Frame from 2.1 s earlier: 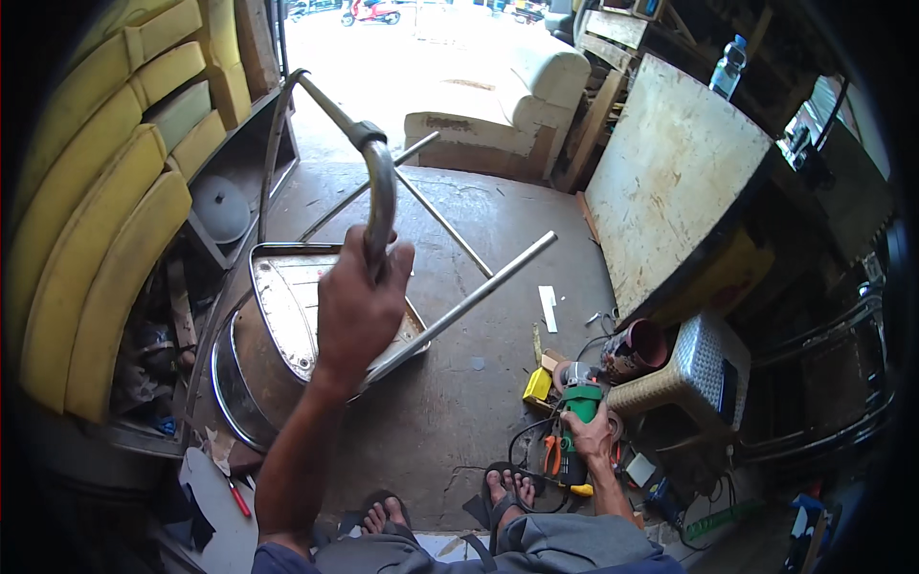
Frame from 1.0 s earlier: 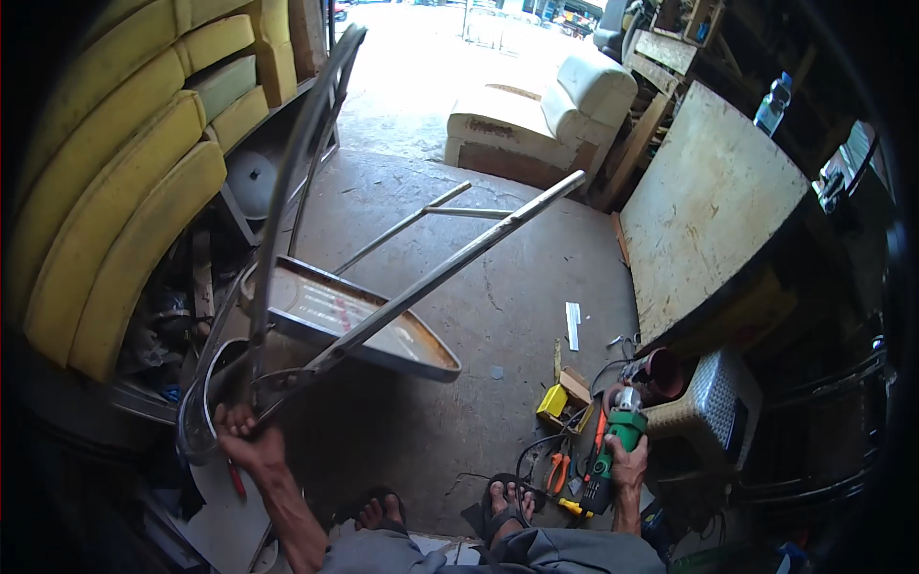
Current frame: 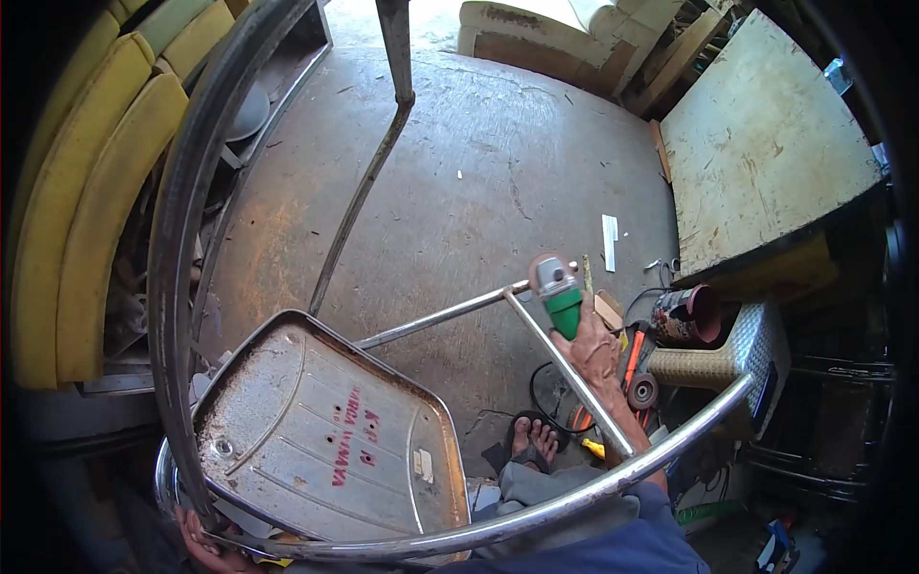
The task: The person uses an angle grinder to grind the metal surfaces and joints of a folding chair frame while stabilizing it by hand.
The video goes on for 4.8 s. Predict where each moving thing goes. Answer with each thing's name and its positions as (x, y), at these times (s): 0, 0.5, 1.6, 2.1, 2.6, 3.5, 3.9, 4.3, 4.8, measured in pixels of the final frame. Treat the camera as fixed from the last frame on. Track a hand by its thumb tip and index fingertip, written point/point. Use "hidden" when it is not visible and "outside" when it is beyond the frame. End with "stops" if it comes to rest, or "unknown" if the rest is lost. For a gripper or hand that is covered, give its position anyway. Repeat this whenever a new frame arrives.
green angle grinder: (566, 311) (558, 288) (536, 283) (590, 334) (498, 362) (537, 344) (545, 335) (549, 343) (545, 349)
right hand: (558, 335)/(587, 291) (563, 314)/(573, 265) (551, 306)/(531, 254) (574, 354)/(599, 323) (475, 381)/(514, 354) (526, 364)/(570, 329) (533, 355)/(576, 319) (534, 358)/(575, 326) (537, 361)/(576, 330)

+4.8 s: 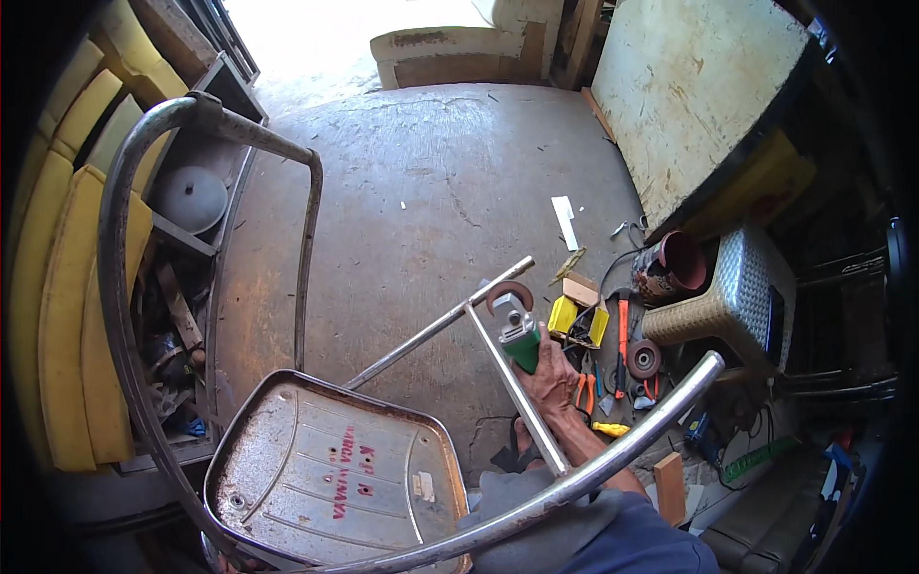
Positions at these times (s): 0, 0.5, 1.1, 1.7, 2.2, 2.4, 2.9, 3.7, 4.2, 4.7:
rusty metal folding chair: hidden hidden (346, 462) (340, 462) (327, 459) (328, 450) (318, 446) (315, 439) (319, 424) (325, 436)
green angle grinder: (523, 346) (547, 296) (531, 272) (518, 284) (529, 306) (563, 287) (515, 315) (510, 305) (640, 313) (624, 272)
right hand: (520, 359)/(547, 319) (541, 320)/(568, 272) (532, 294)/(550, 259) (527, 311)/(534, 263) (530, 327)/(555, 280) (548, 310)/(575, 281) (500, 324)/(529, 311) (497, 310)/(519, 302) (629, 318)/(652, 283) (616, 333)/(658, 222)

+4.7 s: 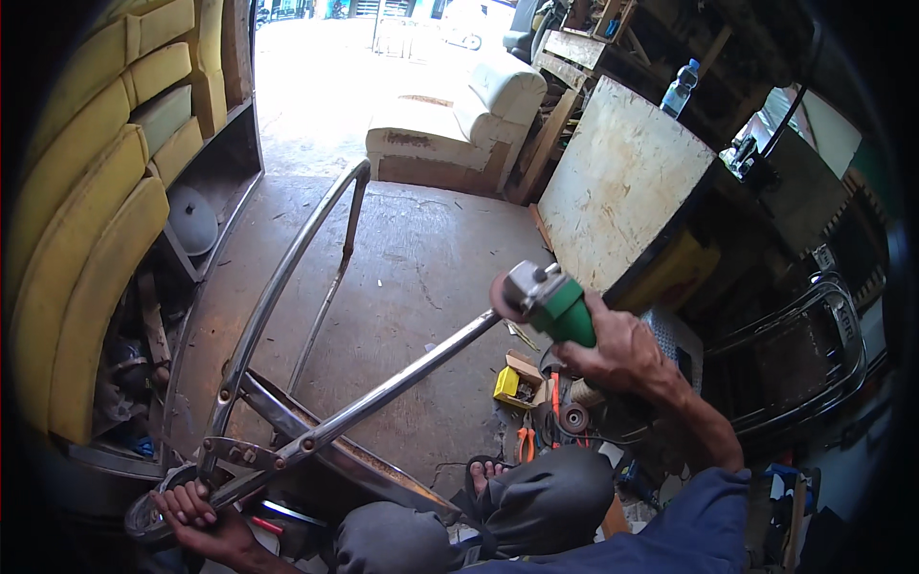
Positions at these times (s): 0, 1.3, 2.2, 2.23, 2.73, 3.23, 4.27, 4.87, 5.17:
green angle grinder: (566, 317) (566, 309) (565, 332) (565, 332) (525, 370) (524, 371) (570, 266) (519, 266) (537, 264)
left hand: (155, 490)/(182, 519) (163, 498)/(190, 523) (160, 491)/(183, 515) (160, 491)/(183, 515) (158, 493)/(183, 518) (161, 493)/(188, 517) (167, 498)/(198, 521) (170, 503)/(198, 525) (175, 514)/(202, 533)
right hand: (564, 348)/(585, 291) (559, 340)/(586, 291) (544, 354)/(580, 319) (544, 359)/(579, 321) (513, 392)/(547, 346) (498, 398)/(542, 365) (562, 307)/(583, 262) (535, 298)/(543, 249) (548, 295)/(560, 250)

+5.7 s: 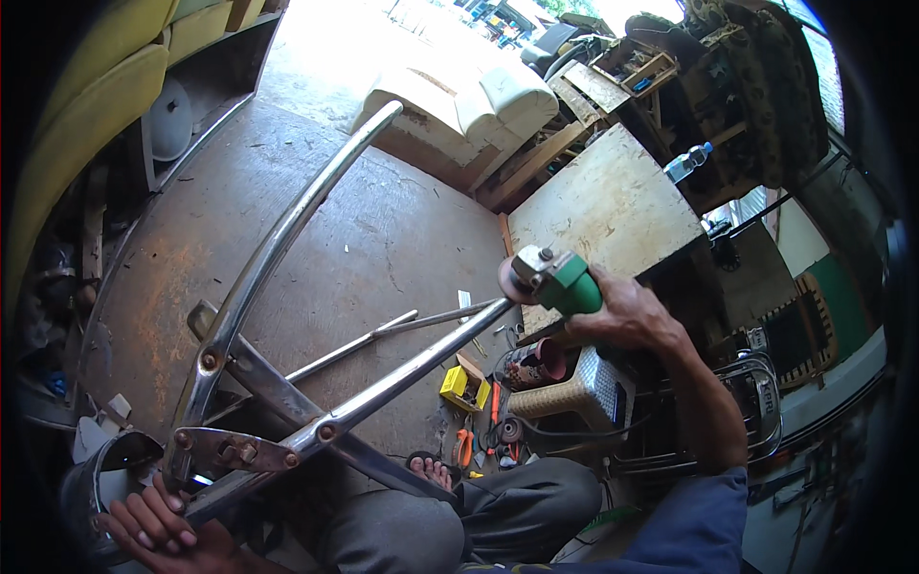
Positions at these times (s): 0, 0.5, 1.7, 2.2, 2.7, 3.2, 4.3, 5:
rusty metal folding chair: (327, 433) (326, 432) (321, 442) (306, 432) (284, 432) (262, 436) (215, 413) (189, 408)
green angle grinder: (572, 288) (559, 273) (589, 288) (571, 301) (514, 362) (495, 364) (477, 343) (496, 337)
left hand: (111, 510)/(146, 539) (112, 512)/(148, 540) (108, 513)/(143, 540) (90, 489)/(126, 525) (71, 486)/(115, 531) unknown
right hand: (575, 323)/(587, 277) (569, 310)/(573, 265) (584, 315)/(601, 286) (562, 325)/(584, 307) (507, 389)/(536, 351) (486, 379)/(523, 348) (468, 343)/(480, 322) (495, 348)/(495, 327)

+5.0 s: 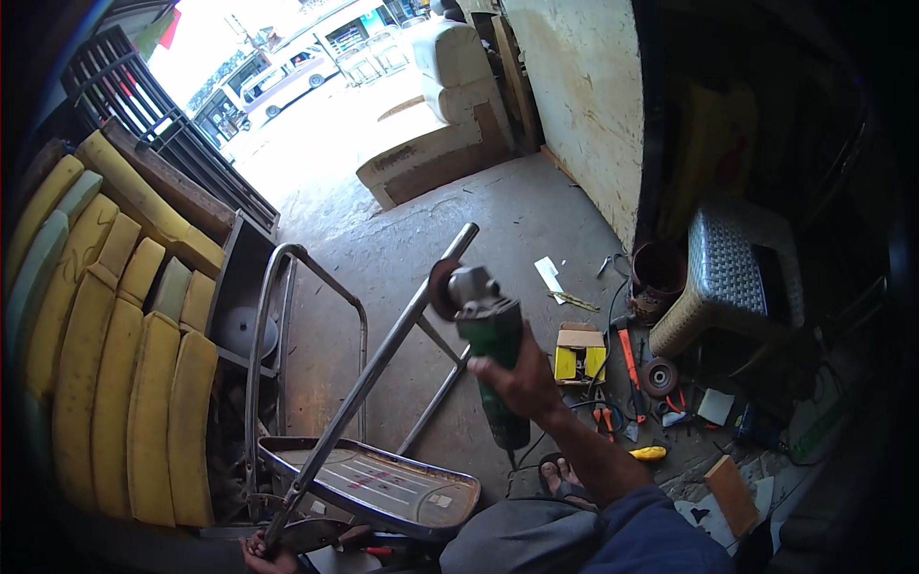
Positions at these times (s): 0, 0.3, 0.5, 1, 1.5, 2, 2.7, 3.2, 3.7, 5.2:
rusty metal folding chair: (368, 484) (376, 474) (382, 474) (386, 477) (385, 476) (380, 481) (379, 482) (376, 466) (274, 409) (430, 314)
green angle grinder: (494, 339) (511, 317) (469, 377) (500, 335) (502, 292) (485, 364) (482, 374) (510, 375) (559, 392) (558, 390)
left hand: (252, 537)/(262, 529) (256, 535)/(259, 529) (260, 529)/(269, 531) (254, 531)/(265, 540) (253, 531)/(265, 542) (252, 536)/(261, 537) (249, 532)/(259, 538) (223, 521)/(239, 538) (107, 263)/(116, 286) (417, 241)/(402, 223)
right hand: (482, 358)/(502, 322) (487, 343)/(517, 313) (461, 402)/(492, 351) (484, 356)/(516, 316) (482, 324)/(517, 296) (464, 386)/(489, 351) (465, 391)/(492, 363) (491, 385)/(506, 368) (564, 396)/(574, 377) (553, 407)/(562, 368)

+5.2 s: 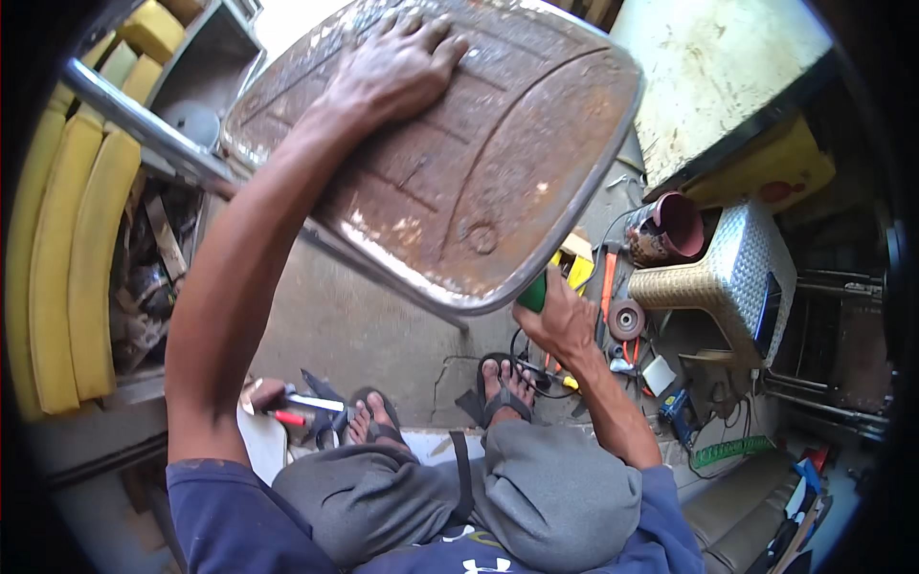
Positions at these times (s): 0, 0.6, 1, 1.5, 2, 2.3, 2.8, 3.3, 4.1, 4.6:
rusty metal folding chair: (431, 143) (433, 148) (449, 130) (460, 129) (463, 133) (462, 126) (444, 146) (434, 136) (442, 119) (443, 121)
green angle grinder: (534, 291) (484, 296) (434, 262) (422, 237) (426, 245) (450, 252) (484, 261) (510, 268) (522, 263) (495, 279)
left hand: (466, 43)/(445, 17) (473, 39)/(449, 26) (483, 39)/(464, 27) (481, 36)/(468, 19) (481, 36)/(471, 17) (485, 34)/(471, 16) (471, 38)/(455, 30) (446, 44)/(437, 21) (432, 47)/(424, 24) (425, 52)/(421, 27)
right hand: (523, 308)/(547, 269) (496, 301)/(492, 261) (471, 260)/(444, 228) (455, 251)/(426, 222) (449, 251)/(423, 224) (454, 251)/(429, 224) (528, 264)/(538, 237) (491, 295)/(519, 277) (510, 271)/(534, 258) (499, 300)/(521, 274)

